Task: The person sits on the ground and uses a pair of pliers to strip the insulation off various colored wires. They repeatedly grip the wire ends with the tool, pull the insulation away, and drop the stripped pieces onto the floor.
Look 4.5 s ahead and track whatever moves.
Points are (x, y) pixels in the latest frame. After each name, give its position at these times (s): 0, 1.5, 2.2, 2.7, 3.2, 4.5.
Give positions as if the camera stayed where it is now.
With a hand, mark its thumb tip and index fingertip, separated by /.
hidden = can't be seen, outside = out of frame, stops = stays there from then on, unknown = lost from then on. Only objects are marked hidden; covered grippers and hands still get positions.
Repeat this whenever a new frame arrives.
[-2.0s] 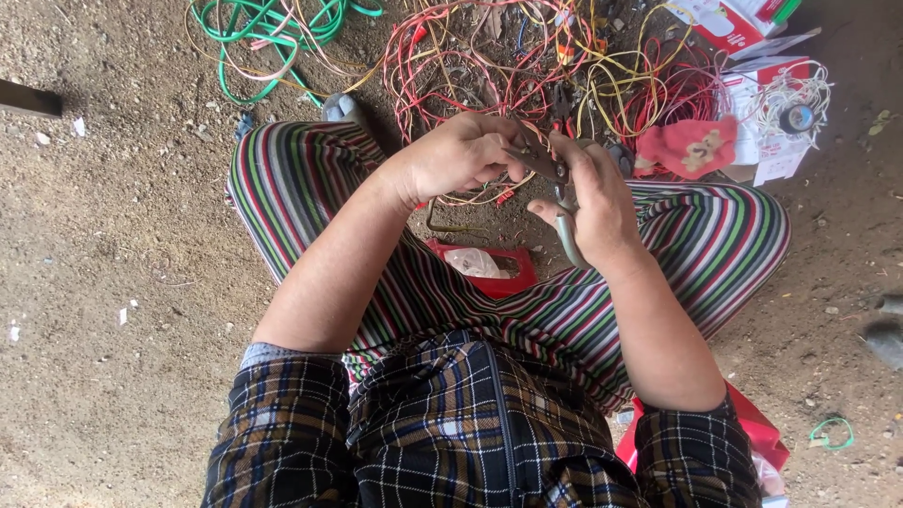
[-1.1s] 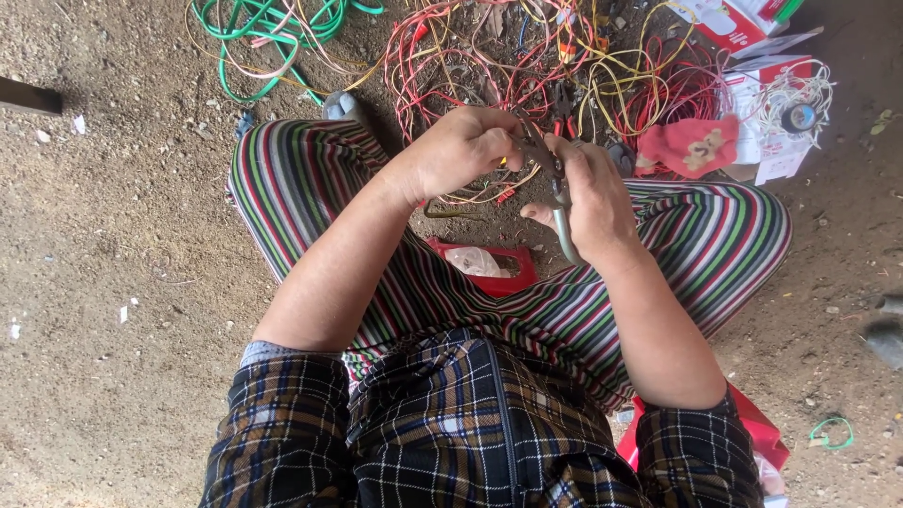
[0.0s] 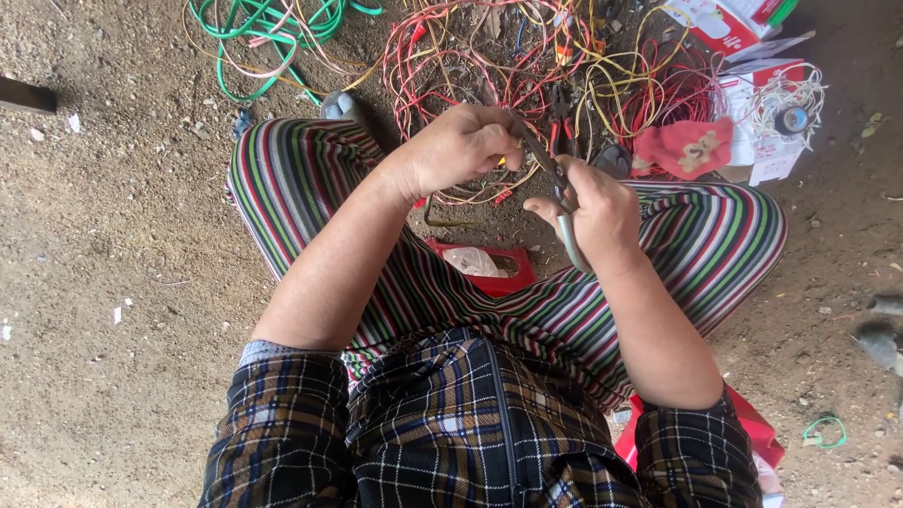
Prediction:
large metal scissors with gray loop handles: (556, 178) (562, 185) (576, 157) (609, 182) (603, 170) (597, 143)
short yellow cable piece: hidden (526, 148) (451, 86) (435, 139) (445, 122) (495, 95)
left hand: (513, 137)/(527, 159) (514, 141)/(526, 159) (533, 153)/(547, 131) (549, 180)/(564, 178) (553, 183)/(556, 181) (522, 99)/(525, 110)
right hand: (526, 198)/(554, 169) (530, 217)/(551, 164) (558, 235)/(575, 126) (564, 168)/(602, 132) (568, 174)/(583, 145) (553, 170)/(569, 141)

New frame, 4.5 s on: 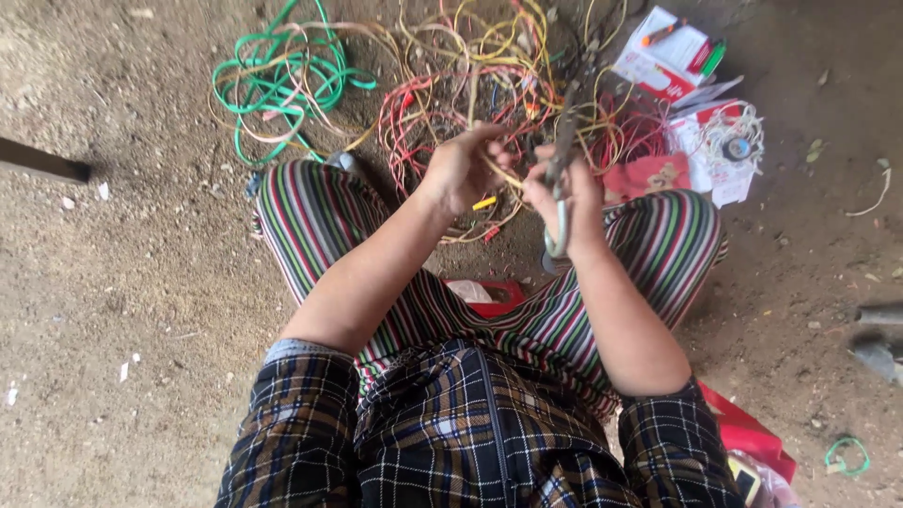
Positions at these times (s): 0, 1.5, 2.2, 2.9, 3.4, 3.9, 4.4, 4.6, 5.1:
large metal scissors with gray loop handles: (562, 152) (485, 216) (483, 206) (449, 251) (496, 171) (510, 162) (520, 159) (524, 157) (516, 168)
short yellow cable piece: (473, 120) (411, 35) (403, 33) (362, 43) (331, 47) (364, 45) (373, 47) (377, 41) (383, 34)
left hand: (496, 123)/(500, 132) (397, 30)/(412, 57) (420, 30)/(435, 57) (338, 31)/(374, 59) (335, 43)/(371, 50) (368, 40)/(401, 43) (372, 46)/(406, 47) (376, 43)/(409, 54) (367, 29)/(403, 53)
right hand: (527, 178)/(538, 153) (538, 208)/(457, 221) (513, 205)/(461, 220) (457, 259)/(427, 265) (496, 219)/(475, 164) (493, 182)/(513, 149) (512, 187)/(530, 140) (515, 188)/(534, 138) (513, 187)/(525, 147)

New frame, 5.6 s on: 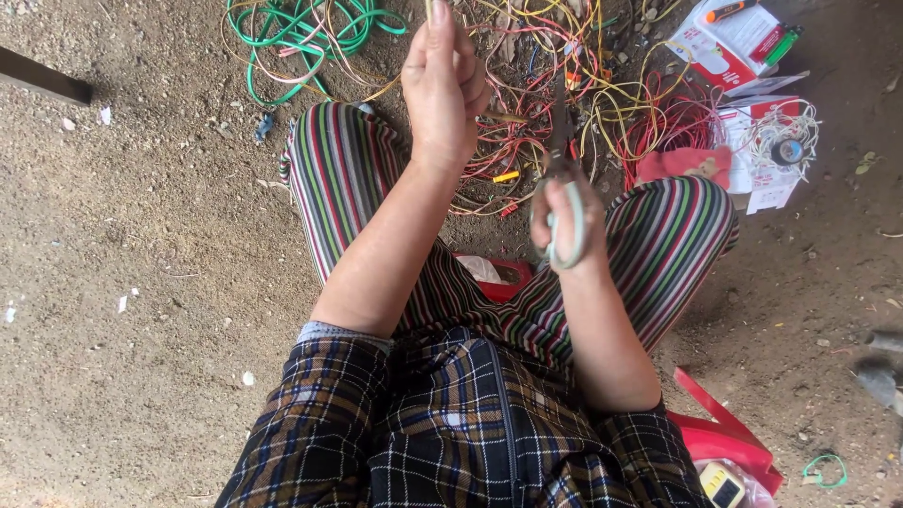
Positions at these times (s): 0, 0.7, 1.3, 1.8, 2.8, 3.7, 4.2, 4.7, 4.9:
large metal scissors with gray loop handles: (560, 169) (604, 169) (618, 169) (619, 183) (652, 169) (608, 158) (574, 164) (568, 181) (569, 176)
short yellow cable piece: (430, 17) (509, 37) (547, 97) (495, 250) (505, 247) (493, 253) (496, 249) (506, 263) (504, 264)
left hand: (435, 18)/(461, 57) (517, 49)/(528, 90) (547, 65)/(557, 135) (578, 187)/(592, 167) (602, 173)/(606, 160) (567, 131)/(582, 110) (556, 122)/(568, 103) (561, 141)/(575, 131) (558, 138)/(570, 130)
right hand: (555, 191)/(541, 161) (561, 186)/(604, 149) (575, 178)/(621, 148) (596, 169)/(636, 151) (609, 169)/(668, 149) (534, 203)/(624, 136) (516, 198)/(597, 144) (551, 190)/(593, 144) (551, 188)/(588, 147)

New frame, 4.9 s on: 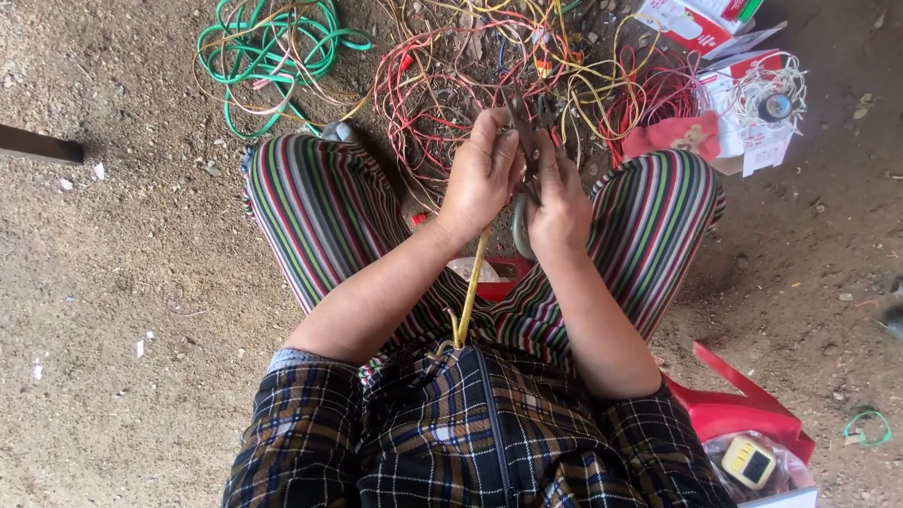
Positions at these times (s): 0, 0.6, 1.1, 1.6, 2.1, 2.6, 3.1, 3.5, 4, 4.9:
large metal scissors with gray loop handles: (531, 167) (536, 188) (531, 210) (537, 187) (539, 180) (544, 174) (544, 180) (546, 181) (533, 187) (513, 189)
short yellow cable piece: (477, 265) (370, 262) (316, 247) (384, 268) (460, 275) (472, 280) (472, 278) (481, 256) (497, 134) (479, 122)
left hand: (509, 131)/(521, 121) (482, 145)/(476, 148) (469, 170)/(477, 180) (490, 141)/(505, 146) (510, 150)/(526, 113) (522, 165)/(532, 120) (520, 166)/(527, 124) (519, 154)/(533, 142) (478, 87)/(482, 80) (460, 60)/(461, 53)
right hand: (517, 181)/(542, 135) (518, 208)/(529, 155) (532, 226)/(515, 216) (506, 252)/(528, 150) (484, 231)/(563, 135) (499, 205)/(577, 139) (528, 181)/(560, 143) (530, 186)/(549, 147) (510, 202)/(521, 154) (490, 206)/(497, 165)

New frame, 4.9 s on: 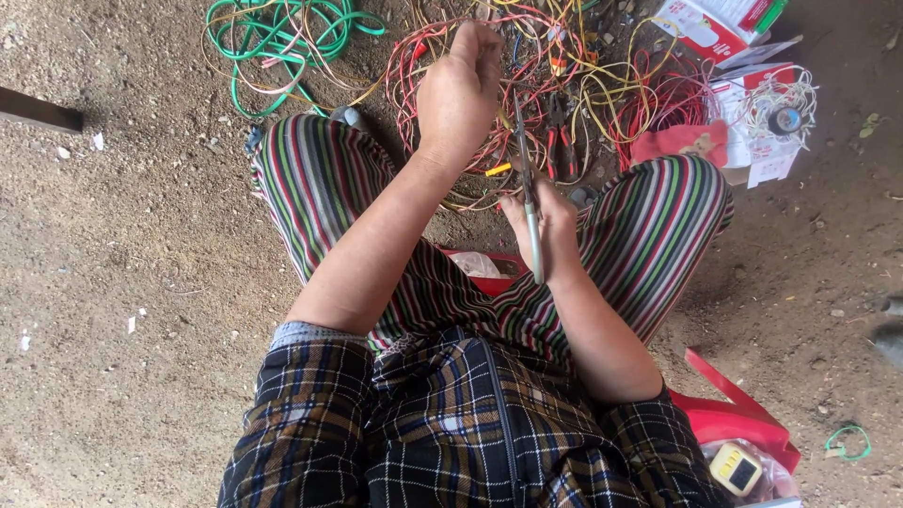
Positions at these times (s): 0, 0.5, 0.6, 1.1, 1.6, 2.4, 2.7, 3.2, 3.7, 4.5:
large metal scissors with gray loop handles: (528, 186) (520, 185) (518, 185) (516, 187) (514, 187) (508, 188) (506, 188) (542, 223) (562, 216) (537, 219)
short yellow cable piece: (501, 116) (497, 112) (496, 108) (494, 108) (492, 108) (486, 107) (483, 106) (499, 119) (515, 133) (520, 139)
left hand: (488, 52)/(490, 44) (480, 47)/(484, 38) (482, 47)/(484, 38) (478, 43)/(480, 34) (476, 42)/(478, 37) (467, 42)/(473, 28) (464, 39)/(469, 29) (440, 25)/(430, 12) (542, 158)/(538, 149) (542, 159)/(541, 155)
right hand: (502, 202)/(514, 161) (497, 204)/(508, 172) (497, 207)/(507, 165) (494, 209)/(503, 171) (492, 210)/(498, 175) (489, 212)/(496, 179) (488, 213)/(494, 181) (515, 230)/(524, 224) (548, 221)/(531, 206) (565, 268)/(503, 209)

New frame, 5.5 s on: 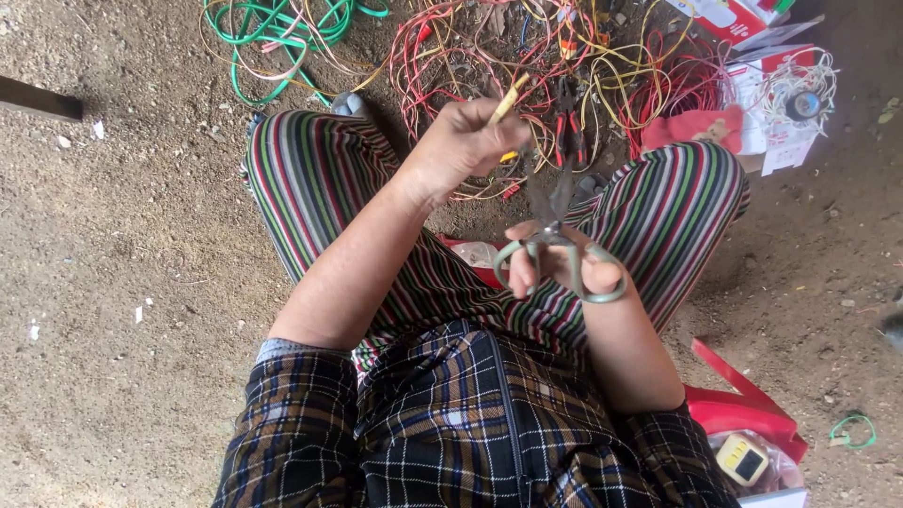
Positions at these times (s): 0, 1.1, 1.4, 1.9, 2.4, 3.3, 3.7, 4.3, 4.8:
large metal scissors with gray loop handles: (550, 233) (597, 185) (629, 177) (641, 169) (635, 174) (668, 177) (669, 175) (669, 187) (660, 189)
short yellow cable piece: (501, 110) (529, 120) (489, 145) (511, 168) (516, 170) (530, 135) (525, 111) (512, 129) (492, 149)
left hand: (519, 132)/(524, 136) (529, 130)/(539, 119) (453, 69)/(465, 68) (454, 72)/(466, 77) (505, 151)/(500, 130) (481, 68)/(486, 65) (430, 49)/(458, 44) (491, 96)/(529, 120) (502, 110)/(542, 149)
right hand: (612, 266)/(511, 235) (573, 193)/(576, 162) (589, 185)/(617, 154) (592, 181)/(620, 145) (595, 176)/(621, 149) (662, 177)/(648, 158) (665, 175)/(652, 151) (642, 190)/(655, 158) (631, 192)/(643, 162)

